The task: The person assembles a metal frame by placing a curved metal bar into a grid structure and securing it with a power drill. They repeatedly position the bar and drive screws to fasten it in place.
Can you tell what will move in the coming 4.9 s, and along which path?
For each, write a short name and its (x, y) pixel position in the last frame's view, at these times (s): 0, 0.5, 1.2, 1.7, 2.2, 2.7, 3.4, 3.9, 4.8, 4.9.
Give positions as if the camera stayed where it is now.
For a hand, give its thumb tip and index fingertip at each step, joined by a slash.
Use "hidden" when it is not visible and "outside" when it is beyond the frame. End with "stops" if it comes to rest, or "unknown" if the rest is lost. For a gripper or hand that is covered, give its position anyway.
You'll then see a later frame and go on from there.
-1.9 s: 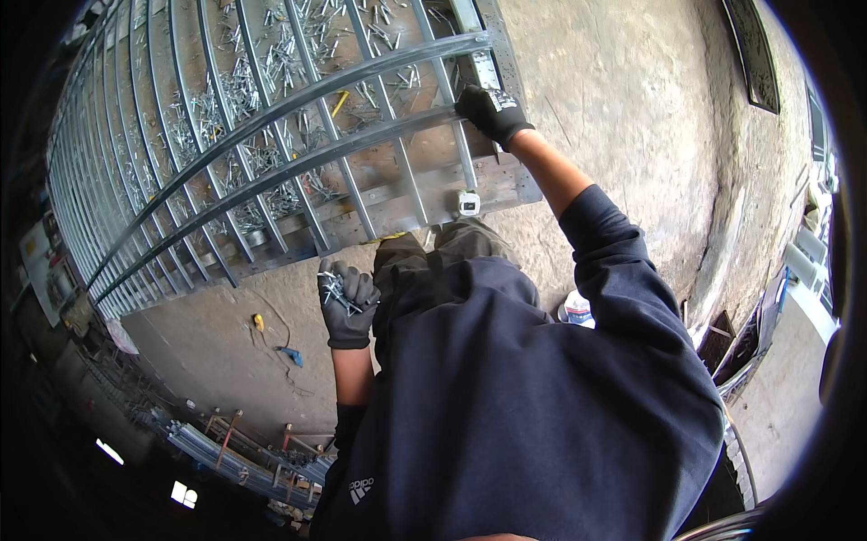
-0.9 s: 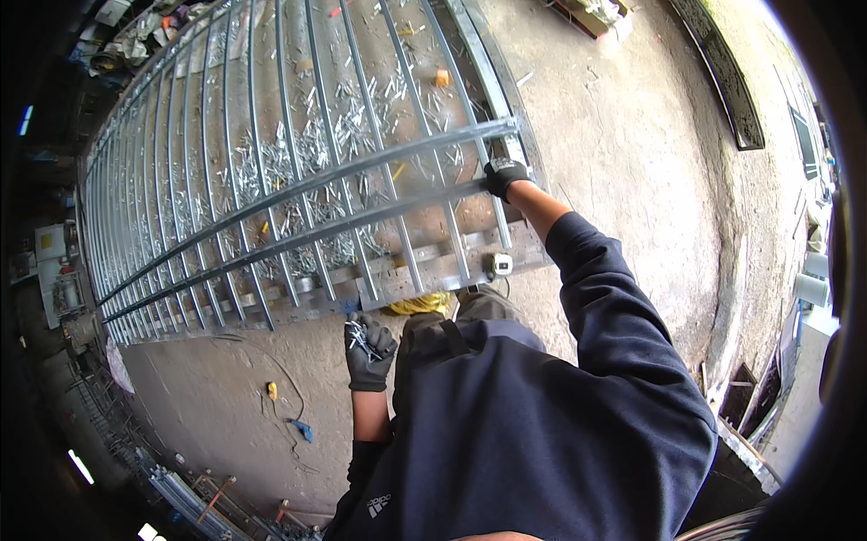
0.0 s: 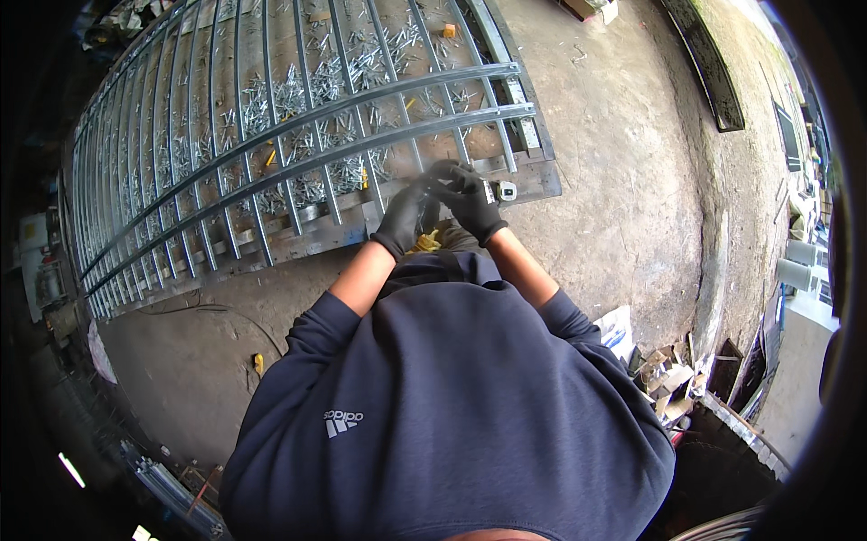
handful of silver screws: hidden hidden (456, 230) (469, 226) (473, 213) (472, 199) (443, 205) (431, 242) (436, 228) (437, 228)
left hand: (425, 174)/(439, 175) (433, 166)/(449, 165) (450, 206)/(464, 210) (467, 203)/(475, 206) (468, 194)/(478, 195) (463, 182)/(475, 184) (425, 181)/(436, 175) (420, 225)/(432, 222) (425, 212)/(435, 213) (425, 211)/(434, 214)
right hand: (431, 189)/(430, 177) (442, 170)/(441, 152) (458, 121)/(459, 125) (450, 113)/(454, 117) (451, 119)/(454, 121) (448, 119)/(454, 119) (432, 173)/(426, 166) (421, 128)/(414, 127) (408, 127)/(408, 127) (408, 127)/(409, 128)

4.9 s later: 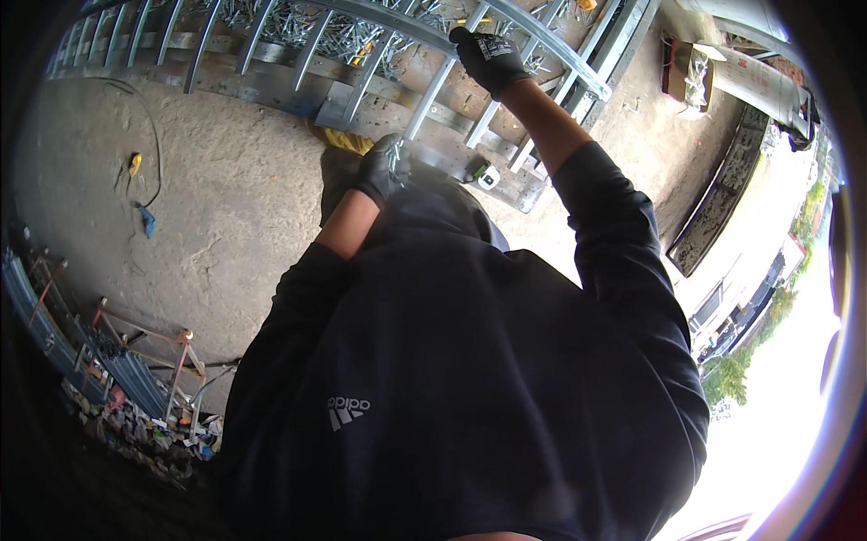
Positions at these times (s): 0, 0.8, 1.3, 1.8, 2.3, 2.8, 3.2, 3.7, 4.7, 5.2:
handful of silver screws: (396, 160) (405, 136) (404, 144) (390, 152) (371, 115) (332, 127) (342, 146) (356, 128) (363, 116) (348, 120)
left hand: (397, 134)/(404, 144) (407, 114)/(410, 129) (402, 120)/(411, 130) (388, 111)/(404, 107) (381, 82)/(394, 95) (336, 98)/(345, 109) (345, 122)/(348, 132) (353, 106)/(360, 117) (358, 98)/(365, 104) (343, 101)/(354, 105)
right hand: (461, 44)/(458, 42) (456, 47)/(452, 44) (448, 44)/(452, 42) (391, 124)/(385, 118) (411, 93)/(405, 87) (414, 36)/(415, 38) (409, 30)/(416, 36) stops

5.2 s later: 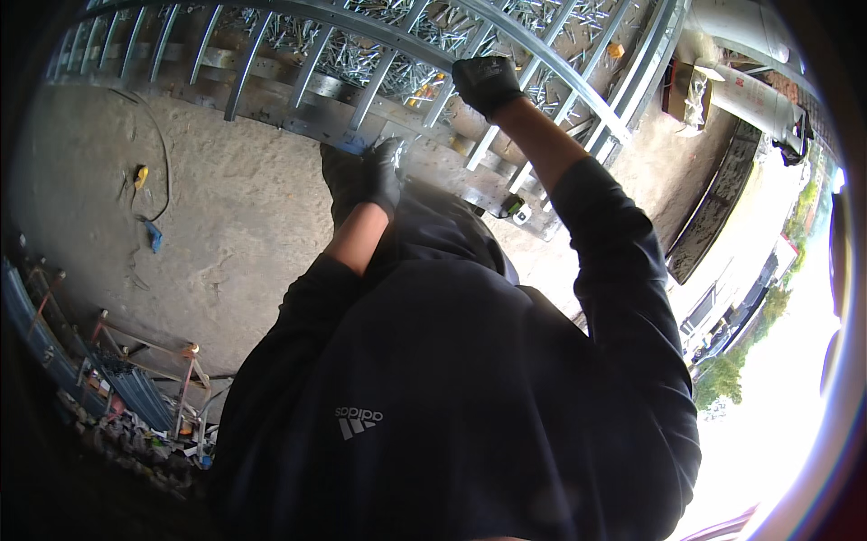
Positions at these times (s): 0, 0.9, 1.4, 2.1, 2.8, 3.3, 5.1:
handful of silver screws: (398, 158) (377, 166) (361, 158) (403, 168) (363, 156) (298, 152) (230, 119)
left hand: (394, 140)/(403, 144) (379, 144)/(373, 142) (362, 133)/(374, 134) (401, 139)/(410, 145) (371, 121)/(385, 129) (312, 121)/(318, 142) (253, 90)/(254, 112)
right hand: (464, 75)/(470, 78) (457, 75)/(465, 78) (454, 62)/(461, 55) (455, 68)/(462, 76) (379, 128)/(372, 124) (415, 49)/(417, 49) (291, 97)/(299, 93)

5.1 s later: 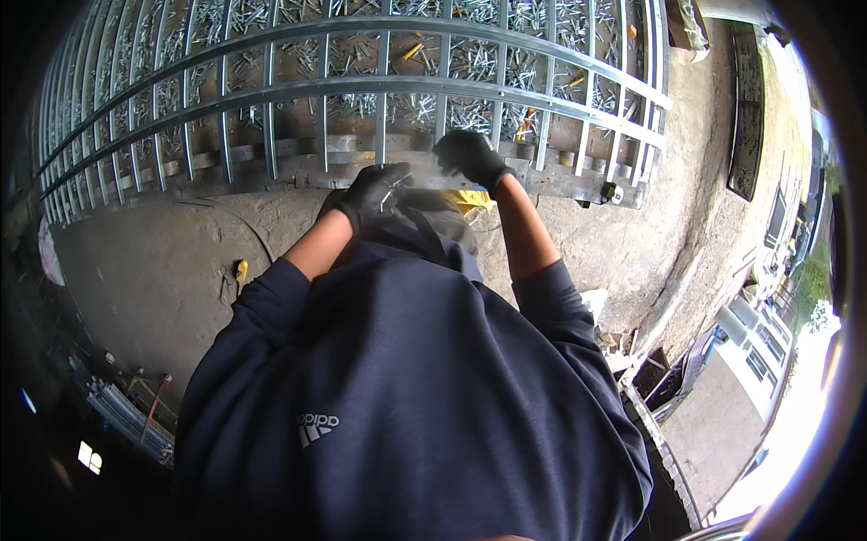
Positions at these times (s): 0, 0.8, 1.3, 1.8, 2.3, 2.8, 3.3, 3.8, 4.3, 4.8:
handful of silver screws: (392, 193) (387, 191) (374, 197) (365, 188) (371, 196) (360, 186) (357, 198) (327, 215) (287, 222) (286, 207)
left hand: (406, 164)/(411, 182) (393, 161)/(402, 175) (371, 165)/(384, 178) (358, 156)/(379, 167) (369, 164)/(381, 177) (355, 155)/(365, 164) (346, 164)/(360, 176) (315, 186)/(329, 197) (273, 191)/(285, 199) (272, 180)/(286, 188)
right hand: (437, 162)/(439, 157) (447, 89)/(450, 90) (440, 86)/(448, 87) (400, 153)/(382, 134) (387, 175)/(384, 178) (372, 157)/(368, 158) (402, 111)/(411, 112) (392, 76)/(401, 71) (377, 86)/(382, 87) (380, 88)/(385, 88)

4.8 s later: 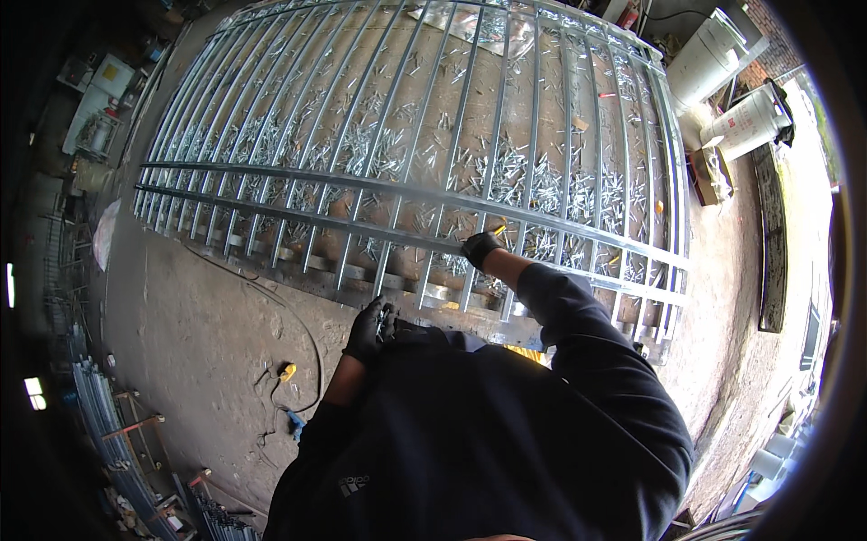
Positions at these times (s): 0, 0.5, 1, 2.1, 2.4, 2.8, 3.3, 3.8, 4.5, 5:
handful of silver screws: (385, 323) (396, 325) hidden (338, 299) (339, 298) (334, 295) (346, 289) (357, 282) (356, 303) (356, 315)
left hand: (380, 300)/(389, 309) (411, 307)/(414, 316) (398, 323)/(397, 332) (343, 276)/(352, 288) (346, 275)/(352, 288) (340, 273)/(347, 285) (341, 261)/(357, 276) (356, 255)/(374, 254) (371, 280)/(382, 287) (356, 295)/(367, 298)
right hand: (470, 255)/(472, 256) (422, 287)/(426, 286) (408, 319)/(410, 318) (446, 248)/(446, 247) (442, 244)/(450, 247) (430, 233)/(440, 242) (401, 240)/(397, 233) (364, 280)/(364, 267) (386, 233)/(389, 234) (409, 232)/(411, 234)

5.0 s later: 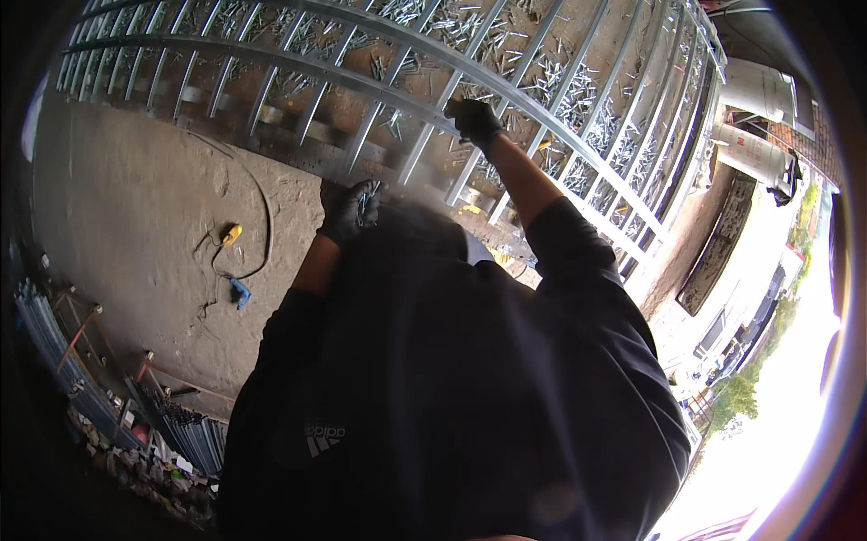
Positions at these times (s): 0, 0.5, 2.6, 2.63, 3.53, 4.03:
handful of silver screws: (366, 207) (364, 204) (316, 184) (316, 183) (338, 187) (324, 184)
left hand: (369, 181)/(382, 186) (368, 179)/(384, 185) (320, 159)/(339, 165) (320, 160)/(339, 165) (338, 161)/(358, 169) (319, 152)/(340, 160)
right hand: (448, 113)/(447, 114) (440, 115)/(440, 114) (396, 92)/(396, 94) (396, 90)/(396, 93) (390, 100)/(399, 98) (387, 95)/(399, 96)

